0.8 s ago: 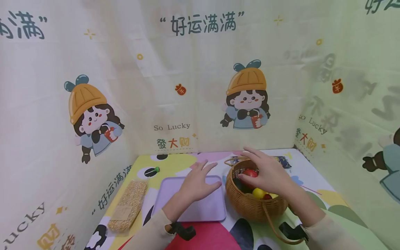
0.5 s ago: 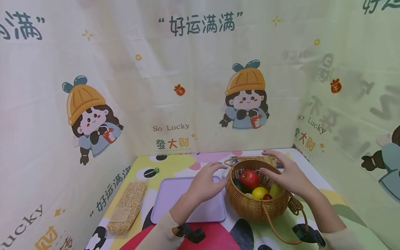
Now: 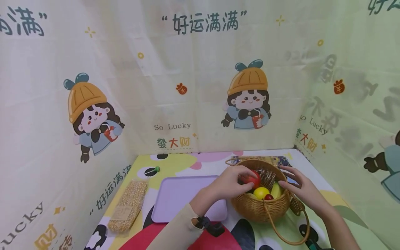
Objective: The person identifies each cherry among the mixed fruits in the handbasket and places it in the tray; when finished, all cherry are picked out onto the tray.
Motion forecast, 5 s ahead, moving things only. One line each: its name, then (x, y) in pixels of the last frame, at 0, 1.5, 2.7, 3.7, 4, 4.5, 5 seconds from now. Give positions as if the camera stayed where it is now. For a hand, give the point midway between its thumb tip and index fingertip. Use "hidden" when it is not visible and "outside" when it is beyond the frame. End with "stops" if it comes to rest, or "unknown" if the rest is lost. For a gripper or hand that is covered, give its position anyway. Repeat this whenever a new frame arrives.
red cherry: (269, 198) hidden (264, 177) (228, 152) (220, 159) (216, 174) (215, 183)
left hand: (256, 184) (275, 202) (269, 180) (229, 152) (221, 159) (216, 175) (216, 184)
right hand: (282, 175) (285, 180) stops

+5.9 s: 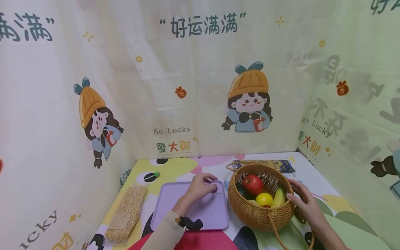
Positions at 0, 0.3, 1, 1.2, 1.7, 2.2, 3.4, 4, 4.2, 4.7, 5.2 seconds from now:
dark red cherry: hidden hidden hidden hidden hidden hidden (270, 190) (257, 179) (252, 178) (239, 174) (219, 171)
left hand: (217, 184) (219, 174) (254, 178) (263, 188) (270, 205) (273, 212) (275, 196) (261, 182) (255, 181) (242, 175) (220, 172)

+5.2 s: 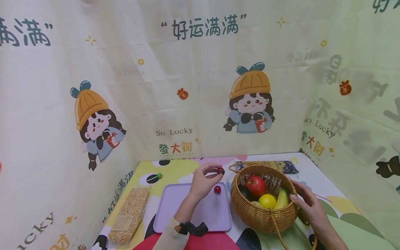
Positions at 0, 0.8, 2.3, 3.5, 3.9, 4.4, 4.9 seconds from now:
dark red cherry: (221, 172) (201, 187) (201, 194) stops
left hand: (222, 173) (202, 188) (202, 187) (255, 184) (277, 199) (290, 212) (289, 216)

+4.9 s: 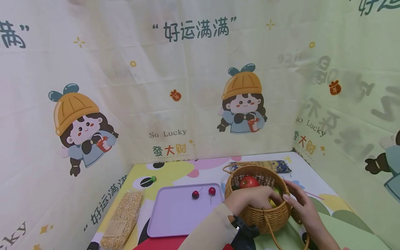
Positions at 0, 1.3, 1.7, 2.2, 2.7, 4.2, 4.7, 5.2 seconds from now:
red cherry: hidden (272, 190) (264, 183) (244, 175) (225, 173) (176, 193) (176, 195) (174, 197)
left hand: (282, 212) (278, 194) (267, 185) (248, 175) (227, 174) (176, 194) (176, 196) (175, 192)

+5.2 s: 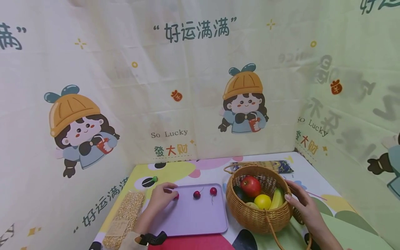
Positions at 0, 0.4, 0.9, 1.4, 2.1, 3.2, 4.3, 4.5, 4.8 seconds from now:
red cherry: hidden hidden hidden hidden hidden hidden (267, 192) (260, 188) (248, 186)
left hand: (176, 192) (186, 183) (214, 176) (250, 187) (270, 215) (275, 218) (272, 196) (266, 191) (252, 188)

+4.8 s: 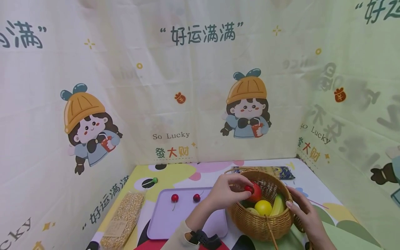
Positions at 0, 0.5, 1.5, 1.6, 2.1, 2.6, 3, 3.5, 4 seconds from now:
red cherry: (249, 190) (223, 190) (216, 218) (216, 220) (213, 220) (214, 218) (214, 218) (214, 218) hidden
left hand: (253, 192) (226, 191) (219, 222) (220, 223) (218, 223) (215, 208) (230, 192) (254, 189) (269, 199)

